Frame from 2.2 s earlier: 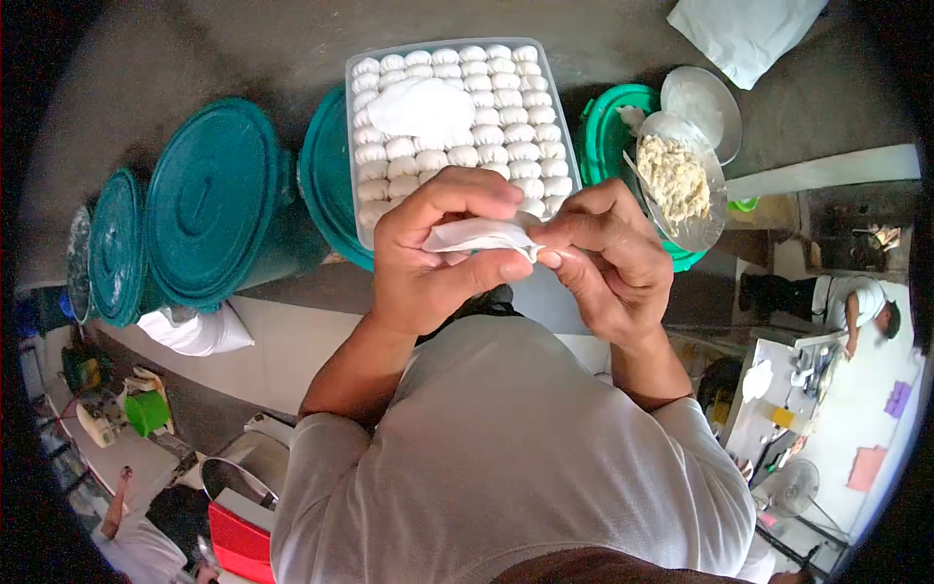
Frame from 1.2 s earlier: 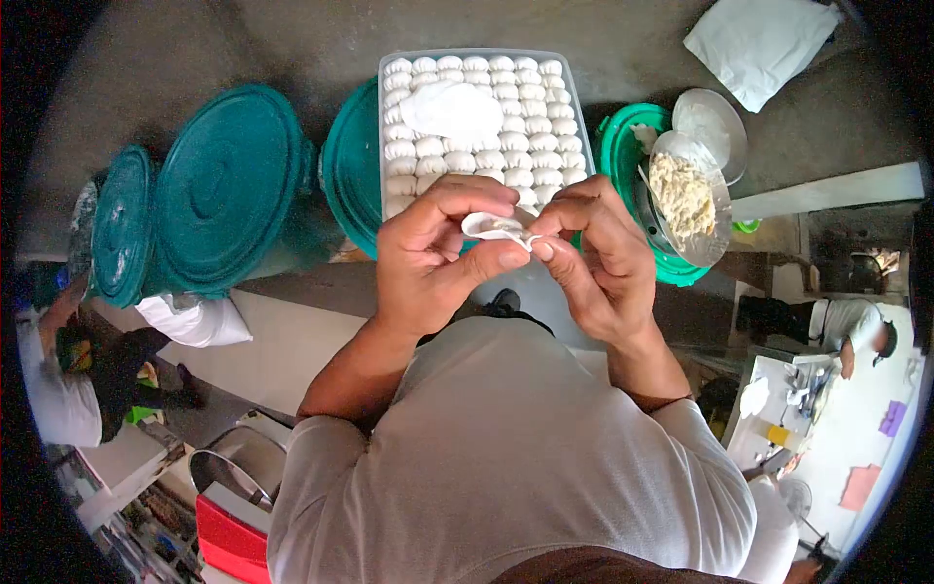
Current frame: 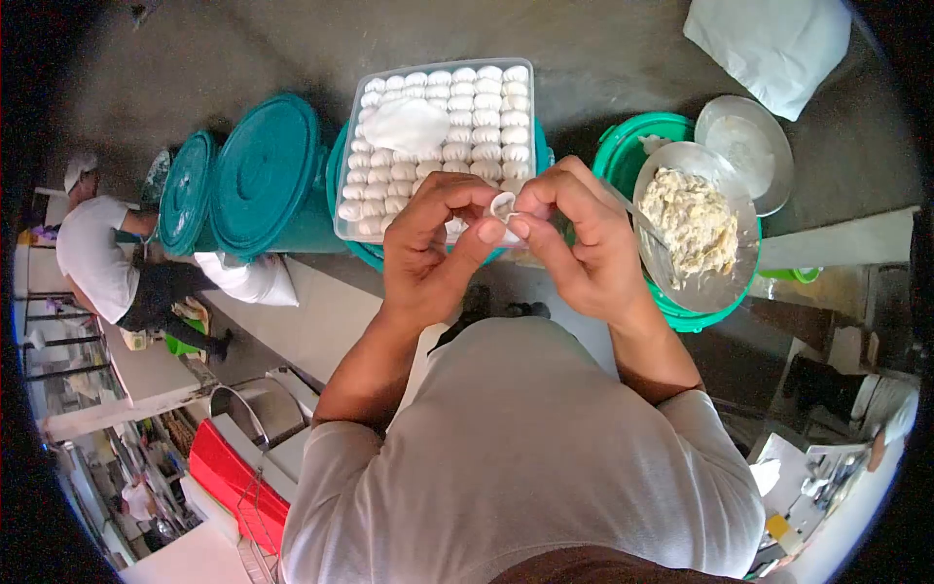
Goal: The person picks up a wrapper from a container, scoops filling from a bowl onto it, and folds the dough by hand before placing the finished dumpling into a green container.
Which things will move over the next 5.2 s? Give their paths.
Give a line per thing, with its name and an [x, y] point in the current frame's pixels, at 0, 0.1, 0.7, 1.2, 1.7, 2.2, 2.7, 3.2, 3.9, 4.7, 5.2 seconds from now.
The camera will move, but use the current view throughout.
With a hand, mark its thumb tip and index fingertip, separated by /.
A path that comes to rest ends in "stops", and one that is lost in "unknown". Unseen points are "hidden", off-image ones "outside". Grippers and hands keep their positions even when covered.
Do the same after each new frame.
white dumpling: [504, 215] [492, 216] [411, 220] [380, 218] [377, 198] [267, 206] [260, 228] [283, 226] [273, 233] [323, 218] [305, 209]
stack of white dough wrappers: [406, 126] [406, 126] [406, 126] [406, 126] [406, 126] [371, 132] stops
left hand: [495, 228]/[492, 197] [491, 224]/[489, 196] [429, 212]/[425, 201] [385, 185]/[420, 180] [391, 202]/[400, 168] [277, 204]/[274, 187] [269, 227]/[267, 210] [304, 231]/[301, 207] [292, 237]/[286, 216] [344, 241]/[348, 217] [330, 248]/[330, 223]
right hand: [520, 221]/[529, 207] [513, 220]/[522, 206] [446, 220]/[457, 202] [420, 221]/[419, 202] [409, 180]/[426, 196] [353, 198]/[358, 128] [357, 214]/[330, 153] [361, 227]/[365, 226] [360, 238]/[356, 225] [349, 196]/[341, 164] [344, 224]/[332, 178]

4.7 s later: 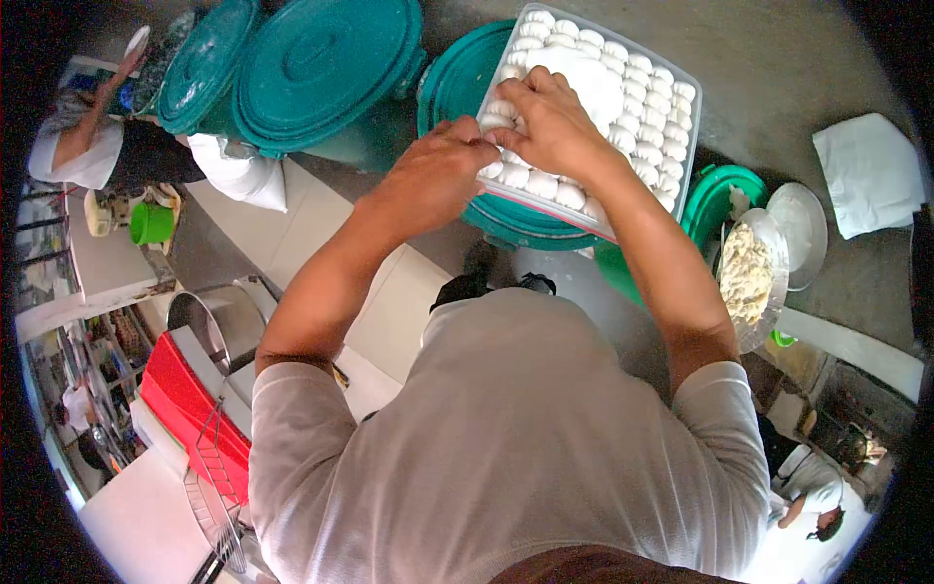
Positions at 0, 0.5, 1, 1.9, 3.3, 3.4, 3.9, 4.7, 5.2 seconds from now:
white dumpling: [489, 152] [484, 132] [484, 132] hidden hidden hidden hidden hidden hidden
stack of white dough wrappers: [581, 83] [581, 83] [564, 72] [511, 196] hidden hidden hidden hidden hidden
green plastic lid: hidden hidden hidden hidden hidden hidden [155, 450] [169, 413] [164, 422]
clear plastic container: hidden hidden hidden hidden [170, 509] [170, 509] [156, 459] [141, 470] [165, 488]
clear plastic container with label: hidden hidden hidden hidden [172, 505] [172, 505] [158, 456] [143, 467] [165, 485]
left hand: [478, 183]/[495, 156] [459, 185]/[471, 154] [441, 123]/[440, 104] [462, 281]/[380, 189] [188, 507]/[190, 497] [179, 503]/[184, 496] [172, 465]/[185, 465] [172, 486]/[171, 478] [180, 484]/[176, 474]
right hand: [498, 130]/[501, 88] [485, 163]/[492, 102] [574, 81]/[589, 56] [420, 235]/[381, 249] [219, 445]/[224, 443] [206, 445]/[210, 445] [155, 426]/[159, 425] [137, 387]/[137, 383] [138, 400]/[136, 394]

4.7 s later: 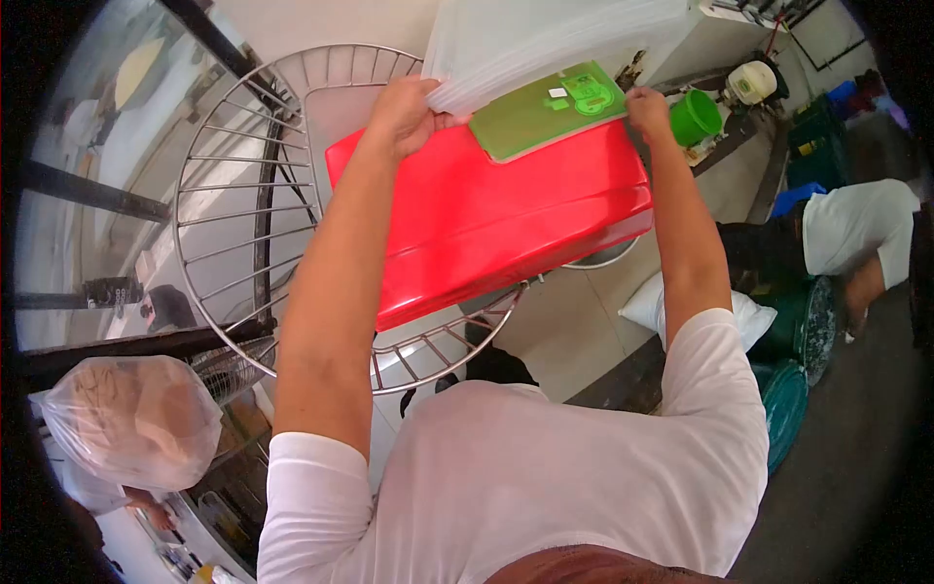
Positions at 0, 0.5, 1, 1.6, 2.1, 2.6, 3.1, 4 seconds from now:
green plastic lid: [547, 111] [543, 92] [550, 93] [446, 59] [561, 103] [666, 165] [691, 324] outside
clear plastic container: [547, 36] [454, 60] [472, 71] [540, 80] [561, 96] [529, 90] [534, 118] [602, 289]
clear plastic container with label: [547, 47] [463, 63] [483, 72] [550, 84] [573, 99] [541, 95] [549, 145] [616, 558]
left hand: [445, 75]/[460, 77] [434, 92]/[459, 91] [444, 114]/[462, 110] [462, 132]/[476, 127] [469, 133]/[478, 121] [446, 149]/[453, 136] [454, 119]/[419, 110] [637, 582]/[645, 582]
right hand: [627, 95]/[627, 95] [612, 85]/[619, 81] [604, 76]/[617, 78] [605, 81]/[614, 83] [640, 93]/[629, 103] [715, 226]/[702, 221] [711, 393]/[702, 376] outside

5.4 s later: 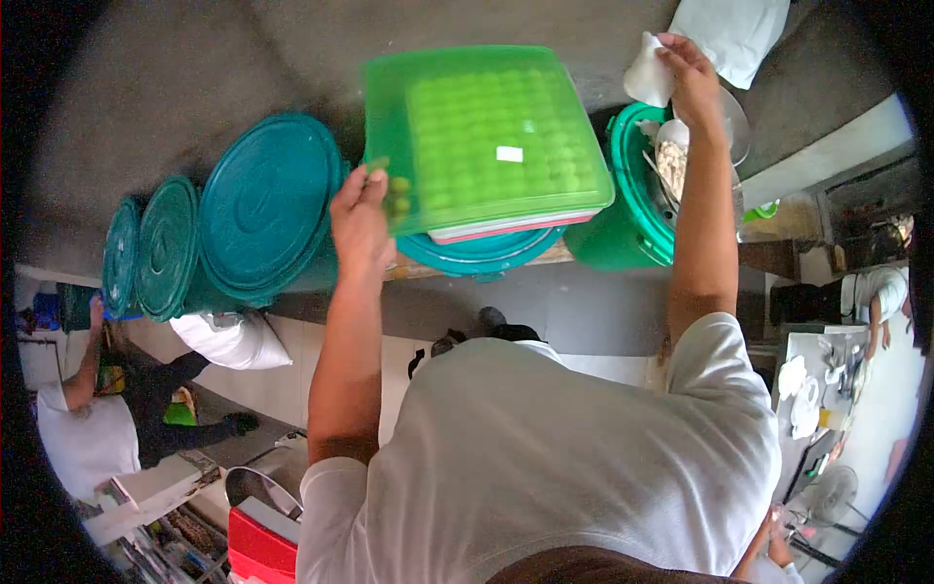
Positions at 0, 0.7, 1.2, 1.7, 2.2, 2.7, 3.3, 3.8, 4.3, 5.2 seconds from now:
stack of white dough wrappers: [648, 73] [546, 137] [547, 146] stops
green plastic lid: [486, 140] [524, 126] [512, 135] [507, 141] [528, 115] [510, 124] [410, 249] stops
left hand: [379, 170]/[386, 160] [420, 174]/[409, 168] [398, 104]/[401, 117] [398, 76]/[402, 82] [414, 202]/[410, 202] [412, 209]/[410, 207] [316, 377]/[309, 372] [273, 564]/[270, 562] outside outside
right hand: [660, 46]/[656, 34] [558, 110]/[547, 97] [564, 60]/[567, 63] [550, 60]/[551, 66] [603, 184]/[607, 186] [610, 189]/[612, 187] [365, 378]/[352, 361] [297, 532]/[293, 534] outside/[265, 578] [242, 583]/outside

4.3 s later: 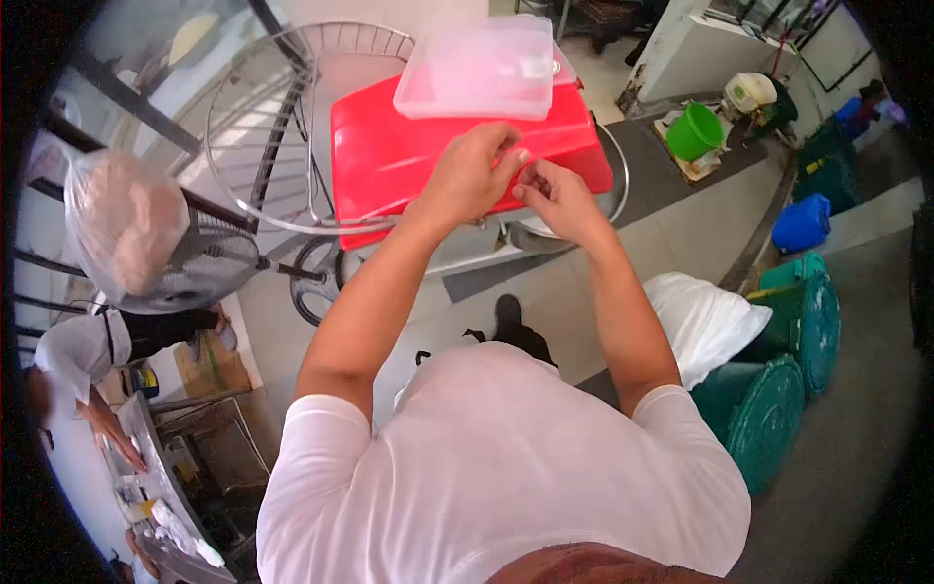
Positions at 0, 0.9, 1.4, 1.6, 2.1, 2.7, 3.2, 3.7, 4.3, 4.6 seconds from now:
clear plastic container: [476, 69] [497, 52] [512, 23] [509, 12] outside [378, 19] [409, 18] [587, 35] [704, 278] [706, 437]
clear plastic container with label: [476, 76] [488, 66] [487, 70] [491, 69] [498, 86] [502, 60] [502, 63] [503, 74] stops
left hand: [522, 152]/[514, 137] [547, 93]/[543, 92] [531, 49]/[523, 49] [528, 39]/[519, 41] outside [350, 13]/[359, 24] [352, 15]/[361, 22] [620, 130]/[586, 104] [605, 258]/[607, 214] [669, 369]/[681, 353]
right hand: [517, 187]/[529, 184] [555, 90]/[556, 78] [548, 91]/[554, 87] [546, 59]/[570, 47] [556, 60]/[558, 61] [556, 38]/[558, 40] [547, 40]/[561, 50] [690, 22]/[639, 21] [747, 395]/[770, 363] [686, 539]/[701, 512]

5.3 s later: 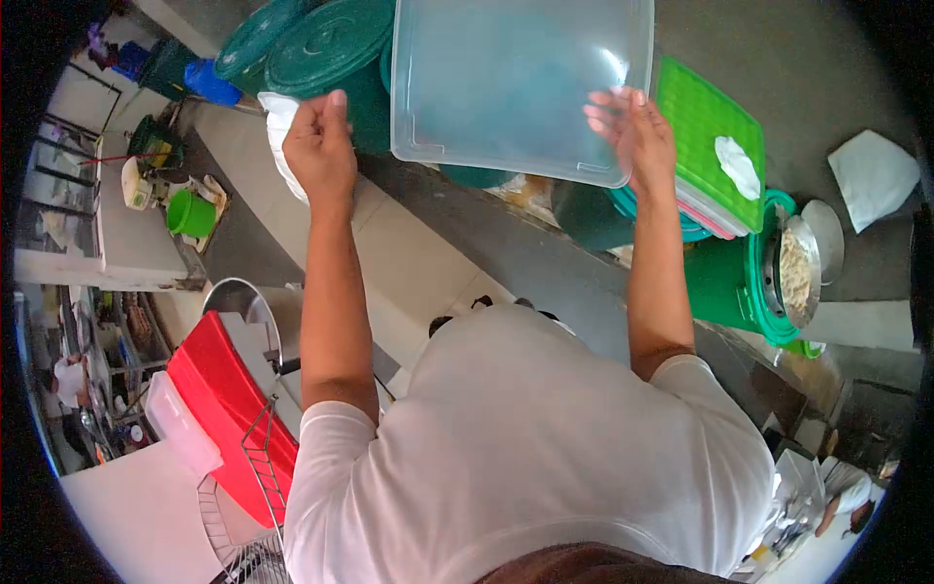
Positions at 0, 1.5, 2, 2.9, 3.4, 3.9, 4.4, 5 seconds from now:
stack of white dough wrappers: [737, 166] [793, 181] [816, 207] [749, 143] [760, 153] [764, 152] [750, 119] [781, 157]
clear plastic container: [521, 80] [669, 105] [687, 139] [712, 135] stops
single white dough wrapper: hidden hidden hidden hidden hidden hidden [779, 182] [793, 291]
left hand: [345, 92]/[341, 96] [635, 75]/[622, 84] [666, 112]/[649, 97] [750, 147]/[753, 146] [760, 159]/[763, 156] [761, 154]/[765, 150] [741, 109]/[746, 104] [810, 221]/[820, 214]
right hand: [638, 90]/[613, 86] [800, 173]/[800, 165] [826, 201]/[827, 189] [754, 150]/[761, 154] [763, 166]/[767, 166] [762, 160]/[762, 158] [797, 189]/[791, 173] [808, 300]/[801, 284]

